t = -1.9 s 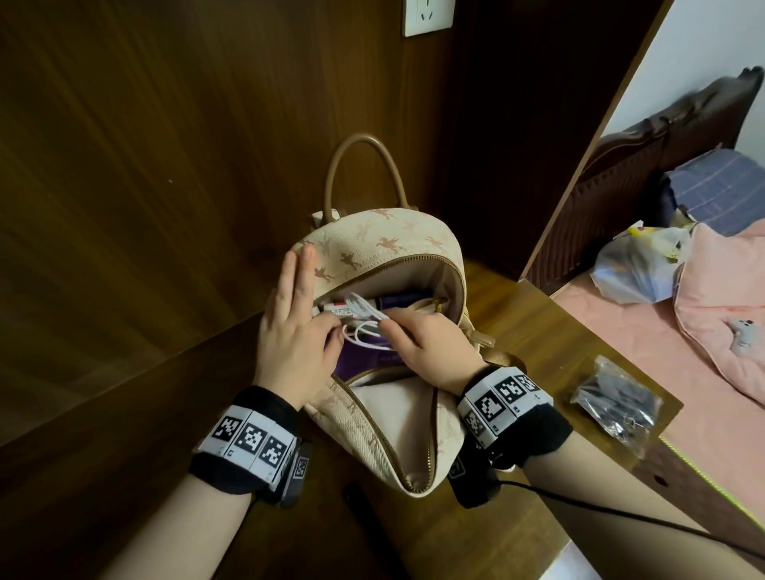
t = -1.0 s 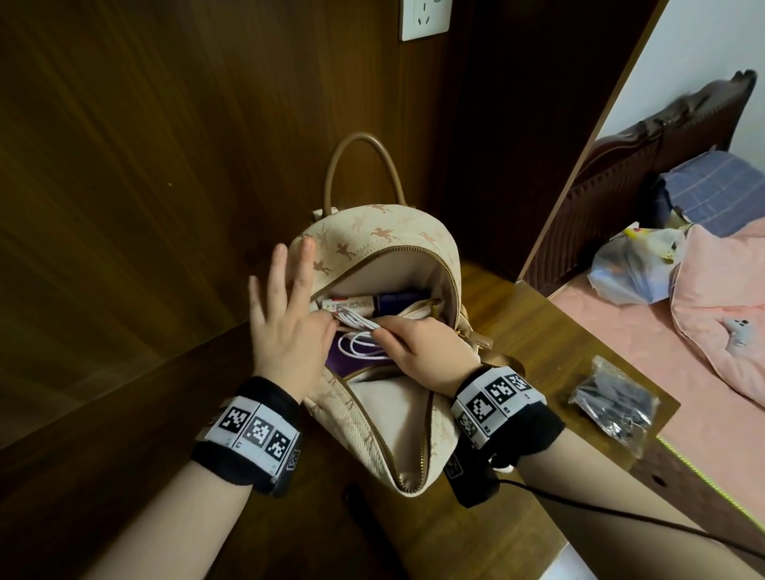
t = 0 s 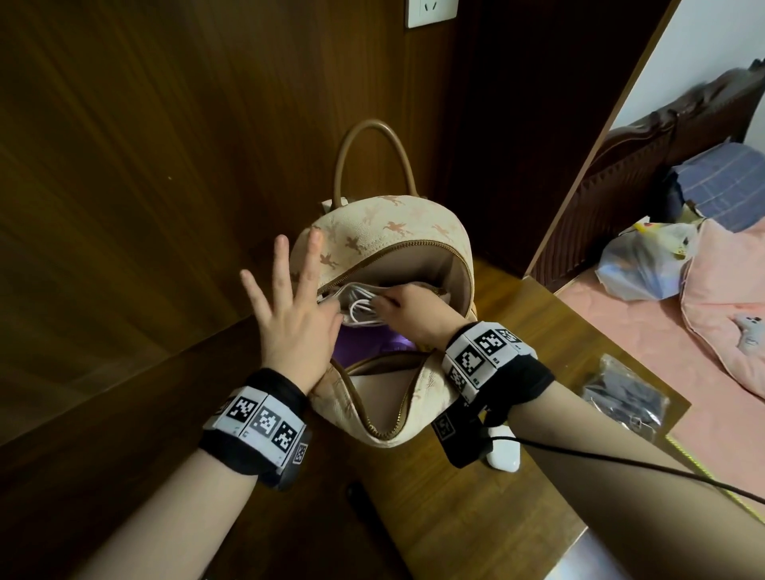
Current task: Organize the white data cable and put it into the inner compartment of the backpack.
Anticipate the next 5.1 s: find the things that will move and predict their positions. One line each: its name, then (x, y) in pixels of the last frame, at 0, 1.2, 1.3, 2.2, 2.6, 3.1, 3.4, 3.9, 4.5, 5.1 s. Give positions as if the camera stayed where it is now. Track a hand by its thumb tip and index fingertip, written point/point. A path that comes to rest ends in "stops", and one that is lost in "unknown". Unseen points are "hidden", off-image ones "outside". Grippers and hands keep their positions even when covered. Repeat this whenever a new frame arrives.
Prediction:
white data cable: (361, 306) (358, 316) (359, 317) (372, 315) (378, 313) (370, 318) (377, 314) (372, 314) (371, 311) (367, 308)
cream patterned backpack: (385, 321) (392, 339) (392, 339) (394, 347) (393, 346) (393, 348) (391, 347) (390, 349) (386, 343) (386, 340)
left hand: (336, 321)/(331, 315) (354, 322)/(350, 334) (353, 323)/(349, 335) (352, 327)/(349, 336) (352, 326)/(350, 335) (352, 327)/(348, 337) (351, 324)/(346, 333) (350, 325)/(346, 331) (347, 316)/(343, 324) (347, 319)/(343, 324)
right hand: (373, 295)/(377, 309) (356, 327)/(375, 331) (364, 333)/(364, 319) (394, 318)/(393, 315) (413, 317)/(400, 305) (397, 318)/(379, 312) (414, 310)/(397, 295) (364, 334)/(394, 316) (363, 333)/(408, 336) (363, 347)/(394, 314)

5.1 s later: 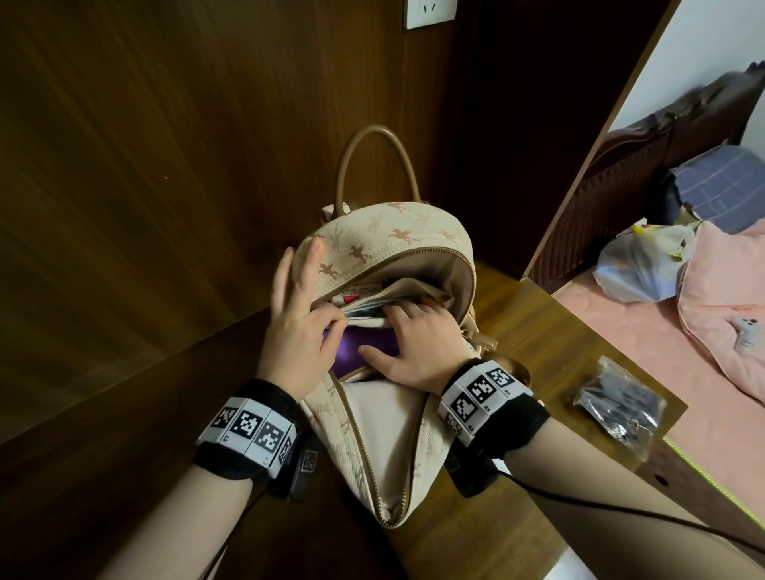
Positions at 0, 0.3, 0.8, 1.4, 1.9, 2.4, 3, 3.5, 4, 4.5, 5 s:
white data cable: (365, 310) (366, 309) (374, 310) (372, 308) (371, 318) (377, 340) stops
cream patterned backpack: (384, 342) (382, 339) (387, 336) (384, 336) (387, 315) (395, 333) (406, 355) (388, 309) (376, 303) (385, 303) (390, 294)
left hand: (345, 321)/(341, 326) (343, 321)/(338, 327) (345, 326)/(341, 332) (342, 319)/(336, 327) (339, 328)/(338, 330) (354, 385)/(346, 384) (350, 419)/(335, 394) (328, 400)/(334, 359) (364, 445)/(331, 366) (368, 436)/(360, 376) (365, 426)/(322, 355)
right hand: (361, 349)/(392, 316) (366, 341)/(403, 322) (369, 342)/(409, 330) (397, 329)/(409, 313) (402, 311)/(402, 318) (432, 363)/(447, 403) (472, 404)/(459, 434) (474, 371)/(457, 372) (476, 372)/(458, 345) (464, 386)/(443, 336) (441, 358)/(440, 338)

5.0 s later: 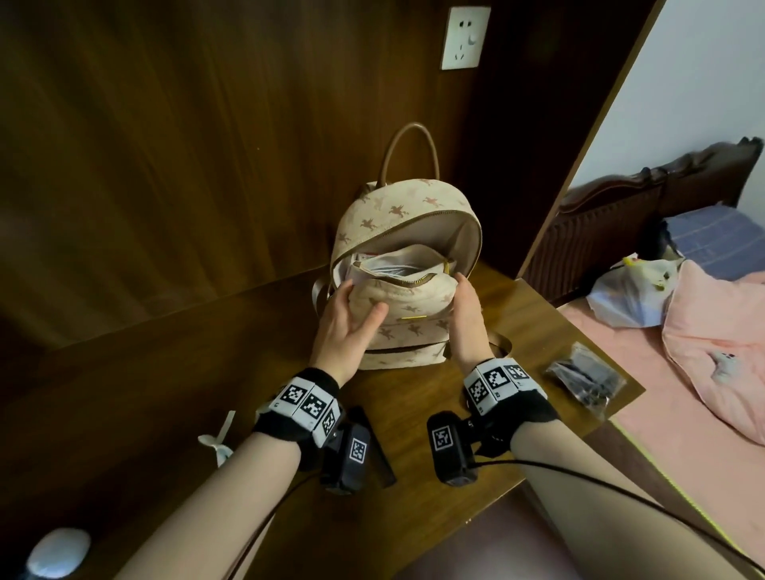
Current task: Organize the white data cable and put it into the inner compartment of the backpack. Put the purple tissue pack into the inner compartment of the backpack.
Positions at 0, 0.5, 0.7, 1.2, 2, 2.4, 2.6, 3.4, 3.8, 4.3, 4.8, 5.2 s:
cream patterned backpack: (403, 276) (379, 312) (379, 312) (379, 312) (379, 312) (379, 312) (379, 312) (379, 312) (379, 312) (379, 312) (396, 300) (394, 292)
purple tissue pack: hidden hidden outside outside outside outside outside outside (100, 266) (430, 155) (442, 210) (439, 247)
left hand: (383, 302)/(354, 276) (281, 342)/(263, 317) (161, 405)/(144, 384) outside outside outside outside outside (194, 327)/(95, 260) (331, 250)/(331, 249) (364, 282)/(362, 257) (362, 284)/(363, 251)
right hand: (439, 286)/(440, 284) (379, 251)/(375, 239) (267, 315)/(255, 304) (95, 497)/(83, 486) (61, 524)/(54, 512) (38, 534)/(35, 523) (22, 542)/(15, 532) outside (163, 266)/(198, 223) (474, 170)/(494, 157) (479, 221)/(506, 193) (468, 260)/(480, 221)

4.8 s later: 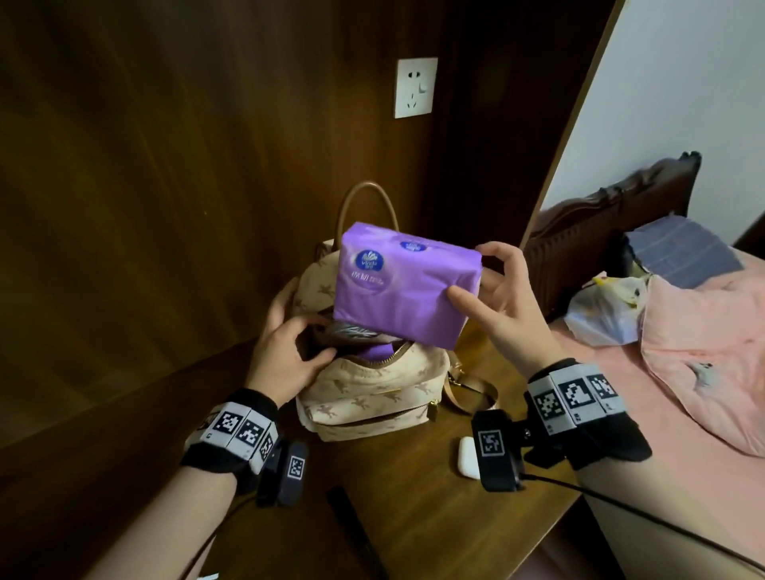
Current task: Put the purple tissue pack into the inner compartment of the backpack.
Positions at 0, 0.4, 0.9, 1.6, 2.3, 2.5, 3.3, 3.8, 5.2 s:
purple tissue pack: (406, 285) (410, 322) (410, 338) (410, 344) (402, 349) (386, 343) (371, 344) (368, 347) (360, 349)
left hand: (332, 351)/(328, 324) (330, 353)/(328, 317) (320, 356)/(322, 309) (325, 363)/(334, 354) (323, 360)/(325, 318) (325, 356)/(321, 317) (323, 357)/(319, 310) (333, 351)/(322, 310) (326, 350)/(340, 342)
right hand: (448, 289)/(473, 254) (441, 328)/(450, 283) (441, 357)/(435, 312) (451, 370)/(444, 331) (444, 368)/(433, 331) (416, 345)/(414, 301) (397, 329)/(412, 317) (389, 343)/(406, 345) (385, 370)/(374, 334)

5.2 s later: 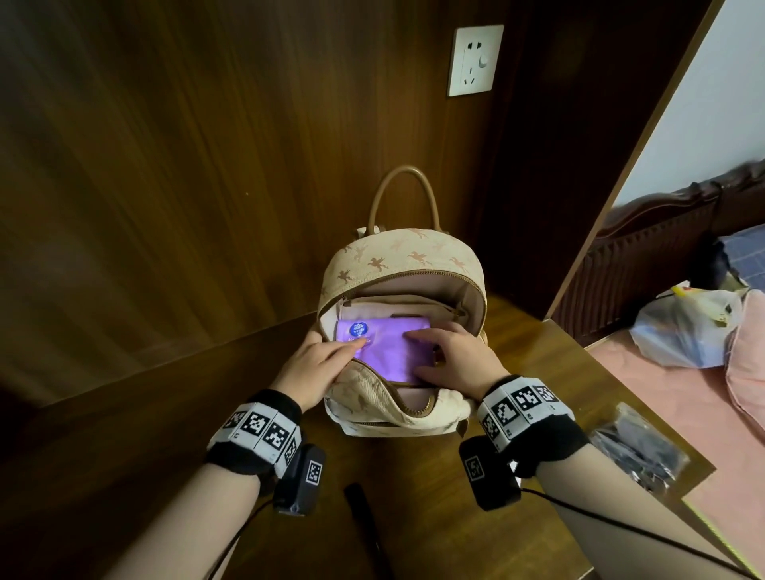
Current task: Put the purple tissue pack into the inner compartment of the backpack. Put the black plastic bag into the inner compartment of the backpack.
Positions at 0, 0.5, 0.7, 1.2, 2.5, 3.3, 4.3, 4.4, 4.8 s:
purple tissue pack: (385, 347) (388, 350) (389, 355) (388, 356) (399, 354) stops
clear plastic bag with black contents: (639, 448) (639, 448) (639, 448) (639, 448) (639, 448) (631, 442) (557, 306) (533, 302) (495, 330)
left hand: (351, 343)/(369, 335) (371, 340)/(367, 349) (352, 346)/(368, 350) (346, 345)/(365, 346) (457, 354)/(440, 292) (482, 324)/(453, 287) (383, 295)/(389, 285) (365, 296)/(380, 281) (396, 357)/(403, 301)
right hand: (414, 371)/(406, 330) (416, 372)/(409, 336) (418, 378)/(413, 339) (421, 365)/(415, 341) (584, 442)/(591, 436) (631, 448)/(663, 470) (560, 319)/(595, 278) (537, 316)/(561, 271) (493, 335)/(504, 285)

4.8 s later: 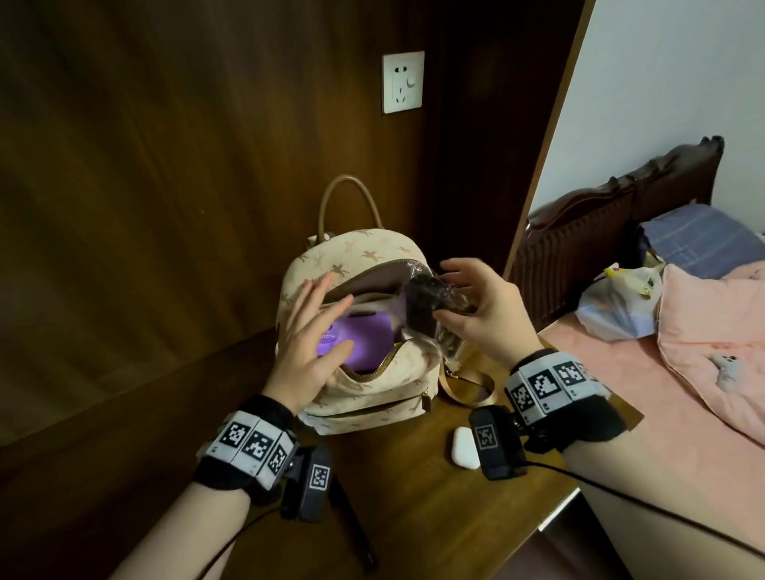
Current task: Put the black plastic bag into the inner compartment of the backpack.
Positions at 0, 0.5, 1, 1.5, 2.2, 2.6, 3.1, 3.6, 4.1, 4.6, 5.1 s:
cream patterned backpack: (361, 330) (357, 330) (356, 326) (355, 325) (354, 323) (358, 321) (354, 323) (356, 323) (356, 327) (353, 327) (344, 330)
clear plastic bag with black contents: (433, 307) (390, 307) (345, 325) (342, 330) (340, 331) (328, 320) (320, 326) (326, 324) (334, 339) (332, 333) (331, 325)
left hand: (351, 341)/(355, 293) (351, 336)/(349, 291) (326, 338)/(326, 305) (313, 345)/(313, 357) (310, 350)/(314, 353) (310, 348)/(314, 356) (317, 306)/(320, 339) (317, 339)/(321, 336) (311, 354)/(293, 359) (302, 342)/(294, 366) (286, 335)/(294, 343)
right hand: (434, 314)/(438, 269) (398, 308)/(408, 277) (351, 314)/(358, 297) (363, 339)/(367, 304) (364, 342)/(380, 305) (341, 311)/(342, 295) (330, 332)/(329, 315) (353, 323)/(343, 311) (356, 342)/(345, 338) (353, 349)/(340, 324) (355, 319)/(352, 325)

